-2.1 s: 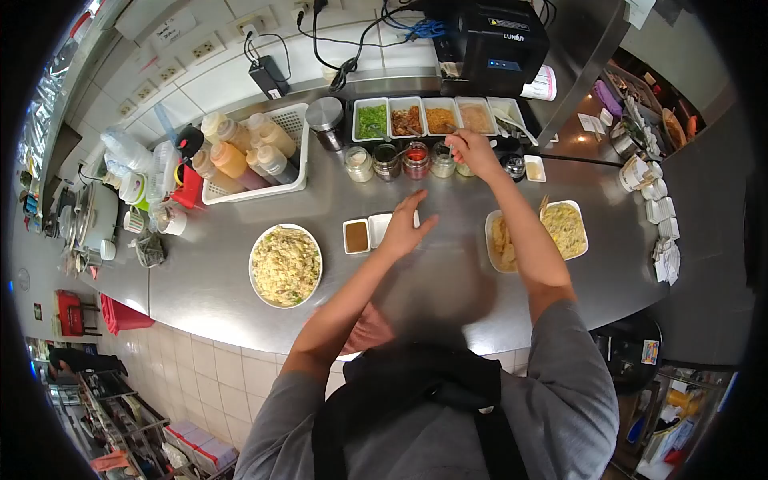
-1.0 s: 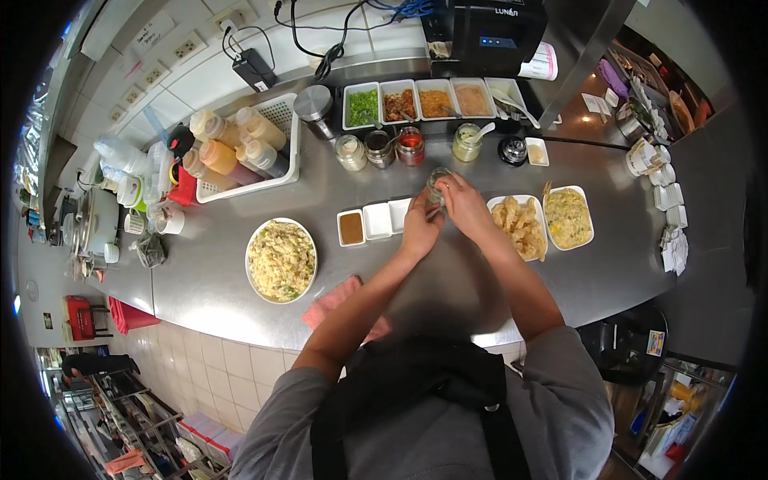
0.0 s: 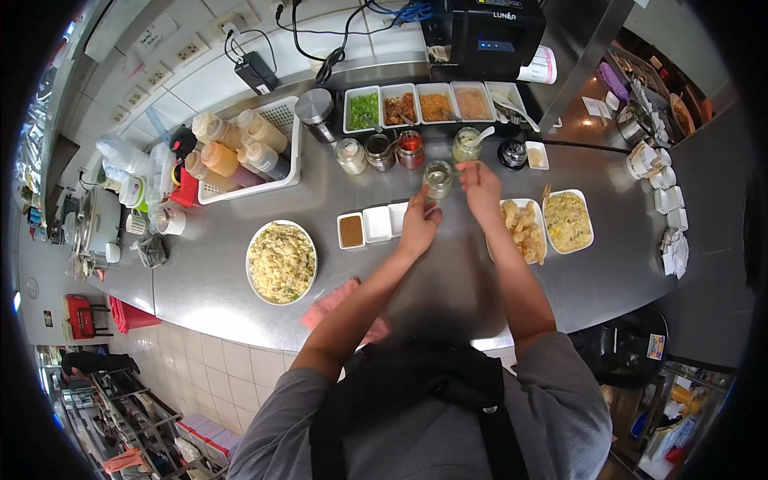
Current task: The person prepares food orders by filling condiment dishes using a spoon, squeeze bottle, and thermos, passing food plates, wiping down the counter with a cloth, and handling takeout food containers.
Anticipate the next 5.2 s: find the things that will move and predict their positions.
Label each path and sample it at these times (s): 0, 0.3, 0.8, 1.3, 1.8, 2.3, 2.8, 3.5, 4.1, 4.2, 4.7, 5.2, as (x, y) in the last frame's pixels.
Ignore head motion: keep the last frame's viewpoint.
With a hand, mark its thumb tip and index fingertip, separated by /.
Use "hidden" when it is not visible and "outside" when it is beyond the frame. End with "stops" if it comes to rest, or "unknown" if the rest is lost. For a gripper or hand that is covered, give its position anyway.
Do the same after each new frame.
glass jar of minced garlic: (438, 180) (434, 180) (435, 181) (432, 180) (432, 180) (432, 181) (437, 148) stops
small metal spoon: (452, 173) (448, 173) (458, 167) (413, 215) (410, 224) (443, 181) (444, 145) stops
large squeeze bottle of orange sauce: (216, 128) (216, 128) (216, 128) (216, 128) (216, 128) (216, 128) (216, 128) (216, 128) (189, 133) (163, 134) (178, 225) (437, 241)
left hand: (437, 211)/(425, 186) (434, 208)/(420, 181) (434, 209)/(419, 182) (410, 277)/(411, 260) (402, 280)/(404, 264) (402, 280)/(404, 267) (374, 263)/(379, 249) (197, 132)/(179, 115) (186, 125)/(160, 123) (155, 124)/(125, 133) (176, 229)/(134, 203) (353, 258)/(353, 204)
right hand: (467, 165)/(458, 169) (464, 159)/(453, 166) (493, 157)/(479, 159) (426, 221)/(420, 217) (423, 229)/(417, 226) (455, 184)/(449, 182) (443, 144)/(448, 135) (471, 200)/(470, 183) (375, 186)/(370, 177) (337, 178)/(330, 170) (280, 254)/(272, 205) (412, 273)/(443, 211)

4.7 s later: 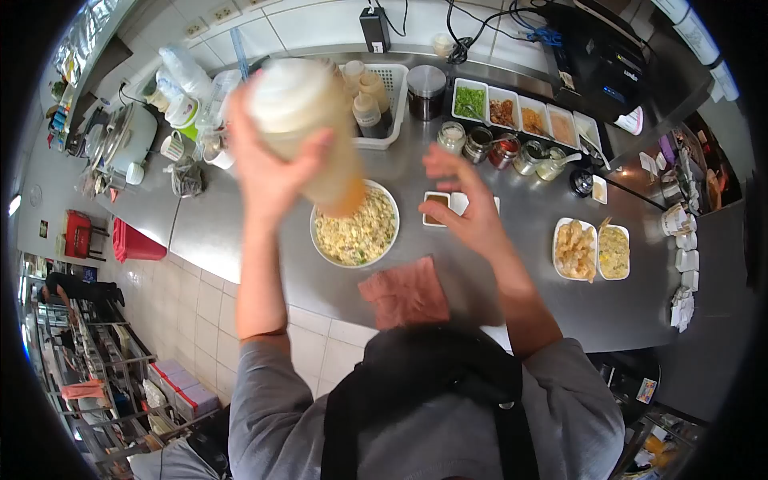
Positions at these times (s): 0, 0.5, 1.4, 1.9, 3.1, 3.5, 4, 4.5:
large squeeze bottle of orange sauce: (312, 134) (542, 238) (521, 279) (519, 282) (542, 266) (550, 241) (538, 253) (519, 284)
small white square sauce dish: (460, 204) (460, 204) (473, 238) (467, 253) stops
left hand: (329, 133)/(267, 83) (440, 235)/(456, 183) (472, 261)/(476, 209) (460, 269)/(468, 228) (450, 266)/(453, 225) (445, 275)/(448, 236) (447, 277)/(450, 239) (454, 269)/(464, 228)
right hand: (421, 205)/(431, 153) (524, 256)/(560, 210) (514, 296)/(528, 252) (522, 298)/(516, 257) (524, 284)/(558, 240) (534, 250)/(566, 222) (528, 262)/(548, 228) (516, 302)/(518, 259)

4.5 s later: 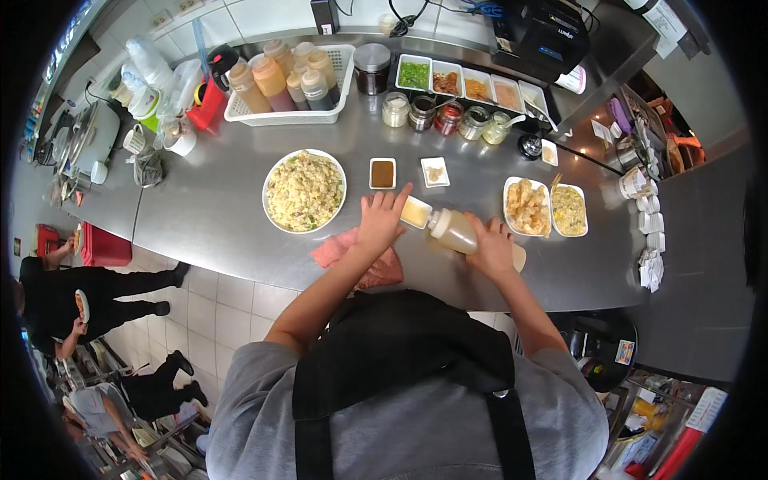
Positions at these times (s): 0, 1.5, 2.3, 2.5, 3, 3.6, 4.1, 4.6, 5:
large squeeze bottle of orange sauce: (470, 238) (481, 233) (311, 96) (210, 25) (249, 55) stops
small metal spoon: hidden (438, 104) (438, 104) (431, 101) (421, 74) (439, 75) (456, 127) (436, 198) (426, 102)
left hand: (404, 229)/(409, 185) (399, 214)/(405, 174) (313, 101)/(270, 78) (206, 19)/(160, 38) (249, 49)/(230, 53) (363, 141)/(368, 124) (388, 236)/(388, 223) (374, 245)/(374, 232) (369, 246)/(367, 234)
right hand: (470, 258)/(467, 214) (481, 231)/(467, 205) (406, 172)/(408, 131) (431, 89)/(434, 90) (429, 71)/(431, 70) (457, 66)/(453, 69) (491, 128)/(482, 130) (460, 206)/(457, 194) (433, 86)/(431, 75)

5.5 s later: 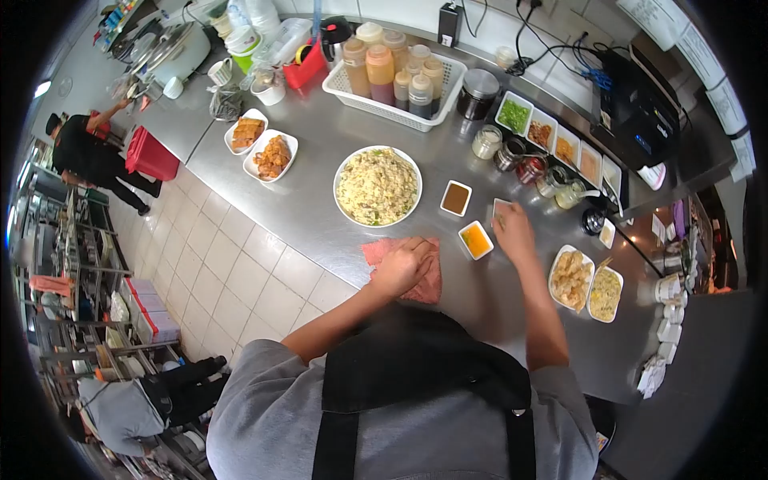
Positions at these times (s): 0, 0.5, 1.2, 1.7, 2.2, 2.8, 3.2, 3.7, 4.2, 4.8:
small white square sauce dish: (500, 210) (500, 210) (500, 210) (500, 210) (500, 210) (500, 210) (503, 219) (518, 257) (511, 264) (505, 268)
steel thermos with black lid: (336, 37) (336, 37) (336, 37) (321, 49) (281, 42) (508, 326) (536, 354) (560, 320) (564, 302) (558, 292)
left hand: (429, 259)/(431, 249) (424, 260)/(422, 255) (288, 203)/(288, 202) (239, 185)/(240, 183) (279, 172)/(279, 166) (475, 202)/(490, 194) (488, 210)/(516, 213) (498, 266)/(525, 239) (495, 280)/(519, 238) (489, 286)/(513, 245)
right hand: (495, 219)/(498, 205) (464, 240)/(463, 231) (289, 47)/(291, 64) (340, 22)/(330, 42) (316, 3)/(313, 26) (571, 354)/(553, 340) (583, 377)/(571, 365) (601, 310)/(583, 328) (597, 284)/(603, 296) (579, 275)/(604, 305)

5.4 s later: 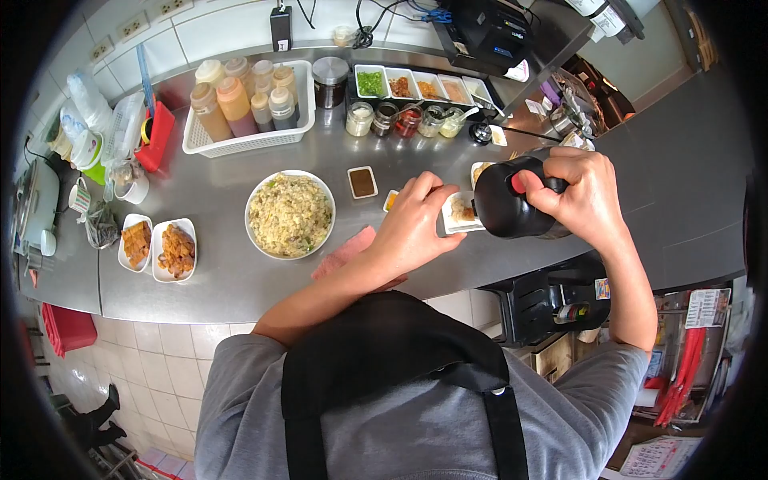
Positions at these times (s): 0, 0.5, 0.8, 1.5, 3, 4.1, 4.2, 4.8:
small white square sauce dish: (463, 211) (455, 212) (448, 210) (437, 212) (326, 215) (160, 265) (160, 266) (189, 245)
steel thermos with black lid: (523, 198) (515, 198) (510, 196) (507, 199) (388, 185) (149, 162) (150, 165) (161, 142)
left hand: (458, 234)/(456, 190) (450, 235)/(448, 190) (444, 233)/(439, 188) (435, 234)/(427, 188) (327, 239)/(312, 192) (172, 281)/(144, 258) (172, 283)/(144, 260) (200, 265)/(160, 224)
right hand: (526, 179)/(559, 189) (519, 178)/(553, 187) (515, 175)/(549, 184) (514, 176)/(547, 184) (375, 154)/(420, 156) (140, 133)/(149, 152) (140, 140)/(149, 157) (191, 226)/(176, 190)

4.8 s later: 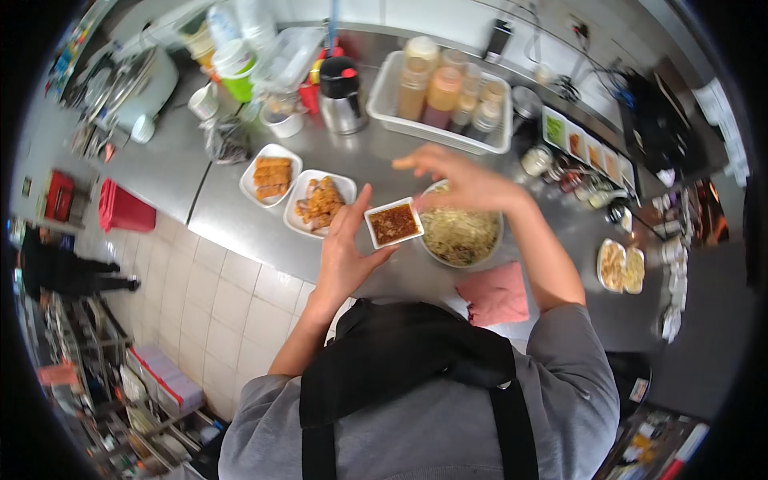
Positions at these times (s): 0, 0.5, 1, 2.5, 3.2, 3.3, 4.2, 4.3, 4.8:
small white square sauce dish: (394, 223) (563, 287) (623, 303) (639, 213) (636, 192) (636, 189) hidden hidden hidden
left hand: (390, 245)/(369, 187) (550, 299)/(565, 237) (562, 300)/(571, 258) (571, 298)/(563, 293) (563, 287)/(554, 282) (559, 281)/(549, 275) (550, 258)/(537, 256) (549, 259)/(538, 257) (551, 273)/(533, 259)
right hand: (415, 209)/(399, 161) (558, 306)/(571, 268) (618, 316)/(632, 295) (637, 219)/(646, 207) (632, 198)/(642, 186) (632, 194)/(641, 182) (616, 261)/(614, 248) (585, 268)/(585, 248) (553, 268)/(559, 242)

